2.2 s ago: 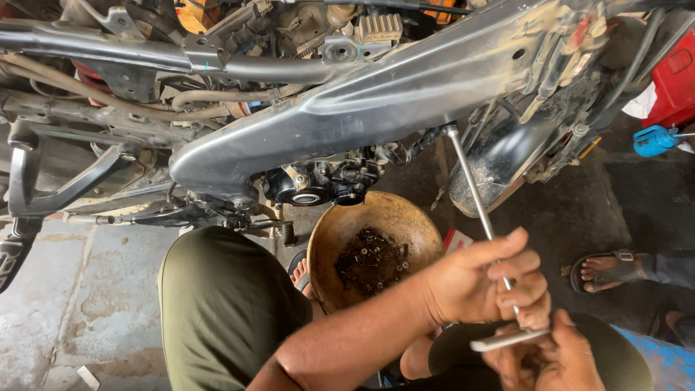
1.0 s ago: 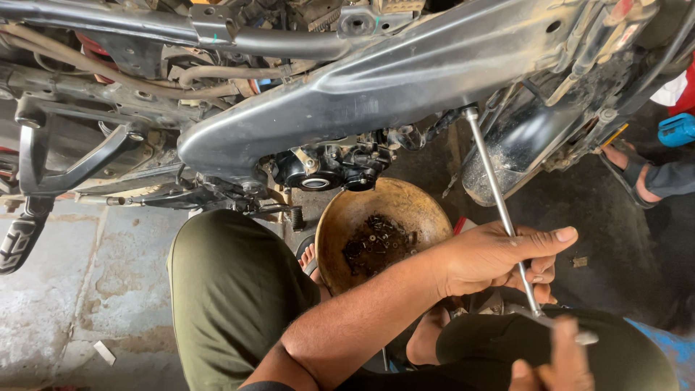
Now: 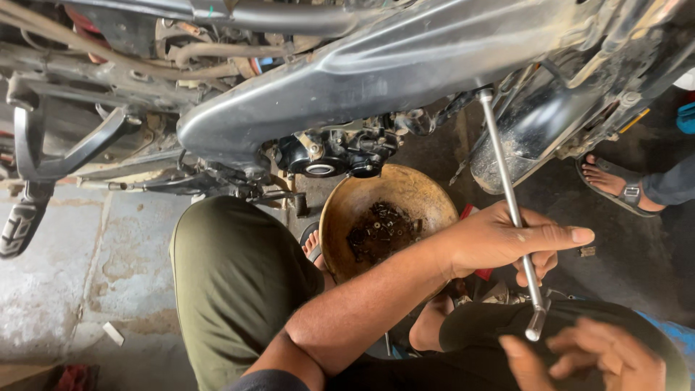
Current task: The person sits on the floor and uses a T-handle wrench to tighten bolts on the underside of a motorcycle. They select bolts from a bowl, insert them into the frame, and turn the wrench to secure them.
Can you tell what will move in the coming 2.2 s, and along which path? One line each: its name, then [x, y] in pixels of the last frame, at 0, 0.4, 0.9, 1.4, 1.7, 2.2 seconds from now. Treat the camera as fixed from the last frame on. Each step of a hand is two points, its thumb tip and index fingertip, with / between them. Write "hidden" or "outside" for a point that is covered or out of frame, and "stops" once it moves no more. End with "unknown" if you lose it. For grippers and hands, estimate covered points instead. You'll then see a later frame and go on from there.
left hand: [589, 234]/[546, 269] [576, 235]/[535, 259] [578, 224]/[531, 250] [566, 215]/[525, 246] [561, 215]/[537, 241] [557, 211]/[532, 240]
right hand: [519, 326]/[547, 315] [558, 302]/[592, 287] [569, 319]/[592, 289] [598, 308]/[635, 290] [522, 313]/[544, 280] [601, 304]/[588, 262]

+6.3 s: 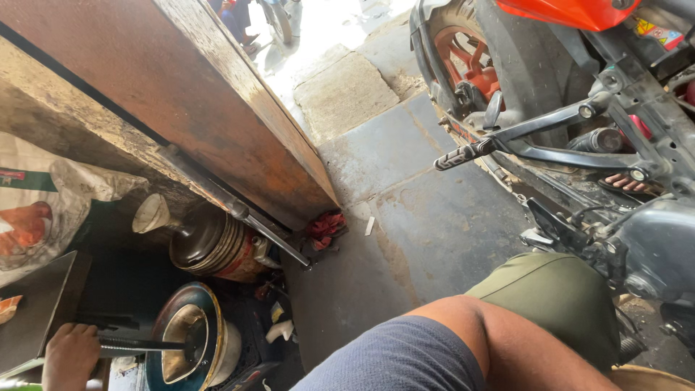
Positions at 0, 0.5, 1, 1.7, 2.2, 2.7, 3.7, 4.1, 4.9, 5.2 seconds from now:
left hand: [96, 348]/[99, 347] [156, 350]/[167, 336] outside outside outside outside outside outside outside unknown

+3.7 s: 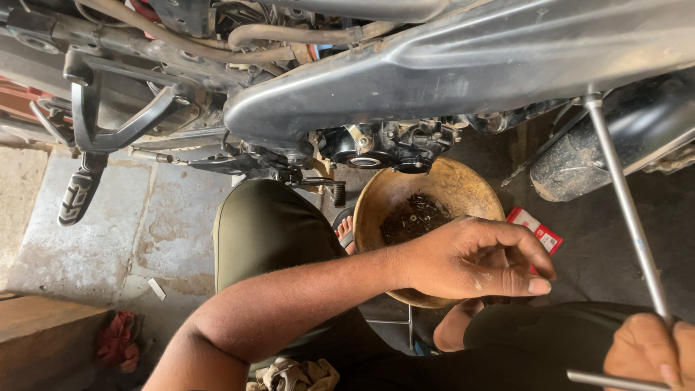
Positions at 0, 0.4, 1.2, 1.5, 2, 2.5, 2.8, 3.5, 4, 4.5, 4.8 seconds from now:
steel T-handle socket wrench: [637, 236] [594, 232] [589, 224] [600, 230] [643, 244] [632, 237] [627, 229] [654, 266] [647, 254] [652, 234] [640, 233]
left hand: [529, 294]/[538, 281] [557, 321]/[590, 244] [550, 324]/[589, 263] [568, 348]/[623, 276] [554, 321]/[596, 254] [539, 276]/[571, 220] [527, 250]/[549, 221] [500, 212]/[508, 198] [491, 209]/[500, 190] [481, 207]/[490, 194] [499, 226]/[509, 202]
right hand: [556, 368]/[574, 365] [536, 352]/[554, 358] [519, 336]/[528, 325] [526, 347]/[553, 360] outside [576, 384]/outside outside outside outside outside outside

